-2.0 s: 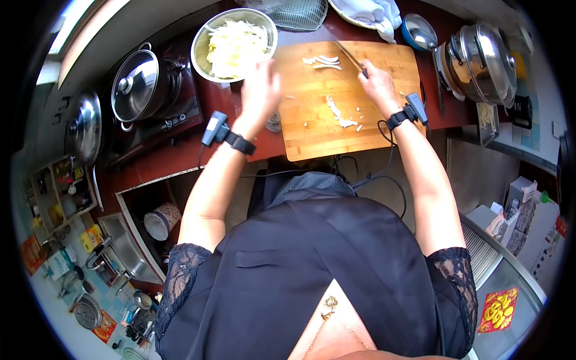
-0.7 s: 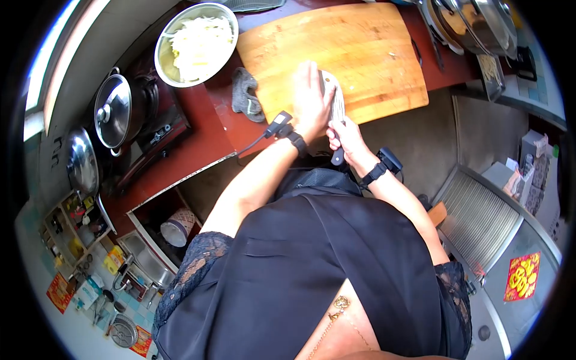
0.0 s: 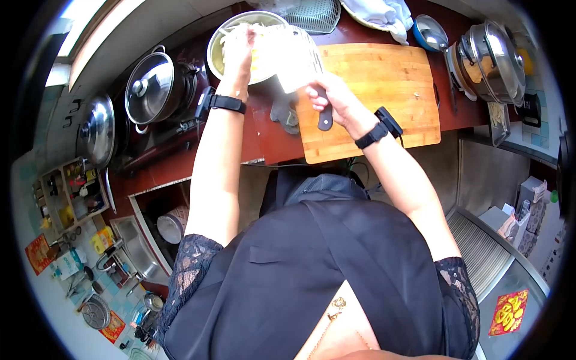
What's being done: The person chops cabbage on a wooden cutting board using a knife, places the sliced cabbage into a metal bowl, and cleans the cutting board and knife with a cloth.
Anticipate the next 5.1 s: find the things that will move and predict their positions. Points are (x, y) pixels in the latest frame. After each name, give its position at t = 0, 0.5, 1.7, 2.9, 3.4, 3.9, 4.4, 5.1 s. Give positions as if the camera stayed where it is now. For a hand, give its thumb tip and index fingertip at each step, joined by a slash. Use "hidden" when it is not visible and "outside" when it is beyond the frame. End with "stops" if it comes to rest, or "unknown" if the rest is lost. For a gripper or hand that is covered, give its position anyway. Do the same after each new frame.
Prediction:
cleaver with dark handle: (302, 65) (310, 41) (461, 141) (371, 104) hidden hidden hidden hidden
left hand: (246, 29)/(249, 29) (255, 36)/(269, 42) (411, 93)/(409, 90) (224, 264)/(226, 262) (225, 271)/(227, 269) (199, 258)/(202, 257) (183, 235)/(187, 234) (180, 252)/(182, 251)
right hand: (310, 77)/(309, 81) (319, 54)/(318, 61) (459, 156)/(457, 156) (383, 126)/(380, 114) (254, 116)/(254, 97) (223, 68)/(219, 49) (259, 39)/(254, 29) (281, 32)/(288, 30)

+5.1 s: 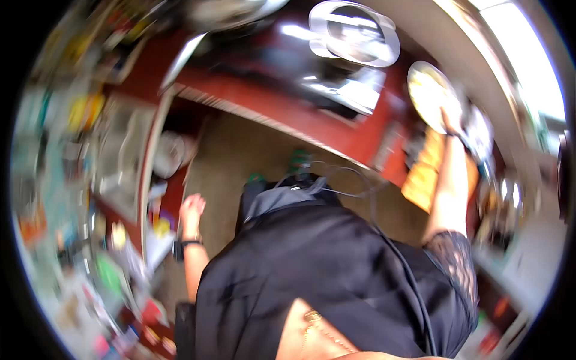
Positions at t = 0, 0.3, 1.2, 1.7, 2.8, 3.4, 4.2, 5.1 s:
cleaver with dark handle: hidden hidden hidden hidden (461, 216) (455, 186) (470, 192) (458, 197)
napa cabbage wedge: (118, 236) (118, 236) (115, 241) (123, 227) (452, 199) (453, 166) (448, 175) (450, 174)
left hand: (196, 196)/(199, 196) (147, 230)/(148, 227) (112, 238)/(117, 237) (124, 232)/(128, 223) (446, 219)/(444, 209) (445, 182)/(438, 172) (435, 188)/(439, 171) (435, 187)/(436, 178)
right hand: (445, 103)/(446, 105) (437, 92)/(435, 86) (294, 170)/(296, 163) (331, 193)/(329, 186) (431, 222)/(437, 209) (447, 202)/(452, 191) (463, 205)/(462, 200) (452, 206)/(454, 203)

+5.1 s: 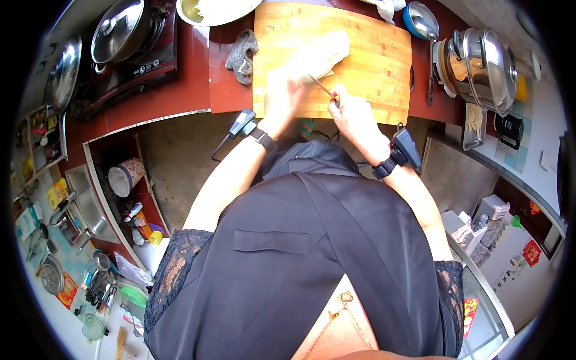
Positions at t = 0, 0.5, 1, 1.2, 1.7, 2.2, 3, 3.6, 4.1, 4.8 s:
cleaver with dark handle: (319, 84) (310, 74) (296, 76) (307, 69) (363, 76) (385, 97) (385, 85) (371, 68) (333, 65) (337, 50)
napa cabbage wedge: (320, 57) (320, 54) (319, 54) (324, 53) (324, 53) (324, 53) (324, 53) (317, 43) (309, 53) (300, 67)
cabbage root end: hidden hidden (280, 83) (281, 81) (277, 24) outside hidden hidden hidden hidden
left hand: (301, 87)/(289, 75) (300, 86)/(288, 73) (295, 86)/(280, 72) (291, 90)/(280, 75) (284, 33)/(267, 21) outside outside (336, 67)/(323, 42) (316, 75)/(296, 56) (306, 80)/(291, 58)
right hand: (332, 102)/(335, 96) (324, 90)/(328, 87) (306, 86)/(309, 80) (320, 88)/(320, 82) (365, 100)/(363, 98) (377, 121)/(375, 117) (376, 105)/(371, 106) (363, 91)/(360, 90) (340, 82)/(344, 80) (343, 73)/(344, 72)

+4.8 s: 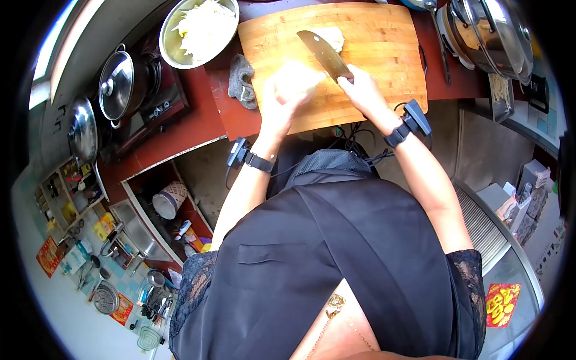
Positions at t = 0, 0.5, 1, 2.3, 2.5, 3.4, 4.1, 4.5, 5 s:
cleaver with dark handle: (326, 57) (335, 73) (327, 88) (323, 72) (316, 63) (320, 79) (323, 90) (317, 88) (321, 95)
napa cabbage wedge: (297, 81) (304, 80) (308, 79) (311, 75) (309, 74) (313, 72) (311, 74) stops
left hand: (304, 96)/(285, 74) (301, 96)/(295, 72) (302, 103)/(310, 86) (305, 98)/(311, 83) (305, 98)/(311, 83) (304, 100)/(308, 83) (304, 102)/(304, 85) (306, 100)/(306, 84) (305, 102)/(300, 86)
right hand: (340, 77)/(343, 74) (354, 93)/(356, 90) (345, 101)/(345, 93) (336, 82)/(339, 78) (331, 77)/(333, 74) (332, 89)/(332, 84) (340, 101)/(342, 96) (329, 95)/(329, 91) (340, 110)/(341, 105)

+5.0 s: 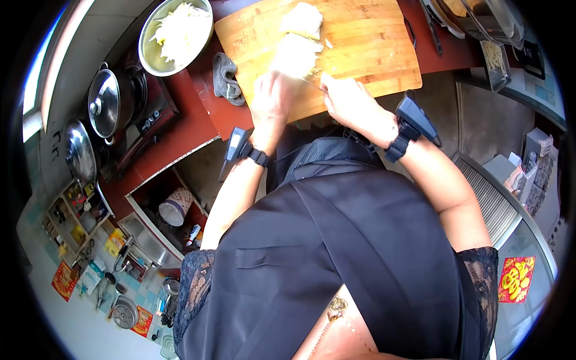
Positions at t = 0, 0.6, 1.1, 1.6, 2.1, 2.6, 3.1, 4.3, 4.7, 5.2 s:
cleaver with dark handle: (306, 81) (302, 85) (288, 81) (297, 88) (289, 78) (286, 88) (284, 95) (351, 74) (287, 107) (299, 80)
napa cabbage wedge: (293, 63) (290, 66) (286, 66) (286, 70) (284, 71) (284, 72) (281, 75) (310, 67) (310, 67) (305, 50)
leafy cabbage chunk: (302, 21) (302, 21) (302, 21) (302, 21) (302, 21) (302, 21) (302, 21) (327, 25) (259, 13) (266, 76)
left hand: (291, 90)/(283, 75) (289, 90)/(277, 77) (287, 91)/(277, 78) (276, 103)/(276, 91) (276, 103)/(274, 91) (275, 103)/(272, 92) (275, 103)/(270, 94) (329, 26)/(305, 15) (260, 22)/(246, 22) (270, 83)/(253, 89)
right hand: (328, 93)/(328, 88) (324, 98)/(325, 93) (303, 89)/(302, 81) (313, 100)/(314, 94) (303, 92)/(303, 86) (297, 92)/(298, 87) (298, 101)/(297, 96) (371, 99)/(370, 95) (315, 116)/(314, 110) (312, 92)/(313, 85)

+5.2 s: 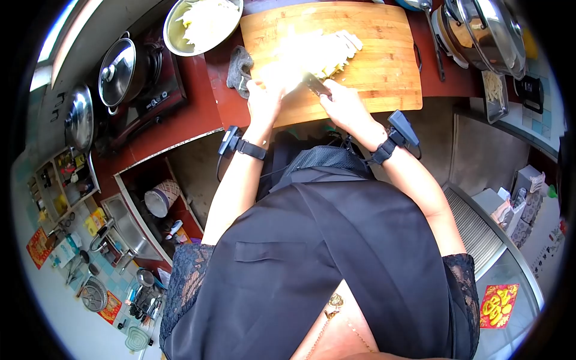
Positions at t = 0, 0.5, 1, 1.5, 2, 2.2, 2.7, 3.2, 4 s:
cleaver with dark handle: (311, 82) (293, 74) (288, 78) (287, 85) (293, 90) (293, 88) (288, 83) (362, 48) (364, 71)
napa cabbage wedge: (324, 54) (313, 55) (313, 55) (313, 55) (313, 55) (313, 55) (313, 55) (322, 52) (337, 54)
leafy cabbage chunk: (280, 75) (278, 77) (275, 77) (276, 79) (274, 84) (275, 86) (277, 83) hidden hidden
left hand: (282, 83)/(265, 86) (284, 81)/(266, 78) (284, 79)/(272, 75) (284, 86)/(268, 81) (282, 91)/(268, 87) (281, 91)/(269, 87) (283, 88)/(268, 84) (331, 60)/(302, 39) (358, 66)/(346, 41)
right hand: (322, 95)/(324, 89) (306, 87)/(308, 82) (300, 92)/(301, 88) (300, 96)/(304, 94) (309, 105)/(313, 100) (310, 102)/(312, 97) (305, 100)/(309, 98) (369, 69)/(372, 66) (356, 86)/(359, 88)

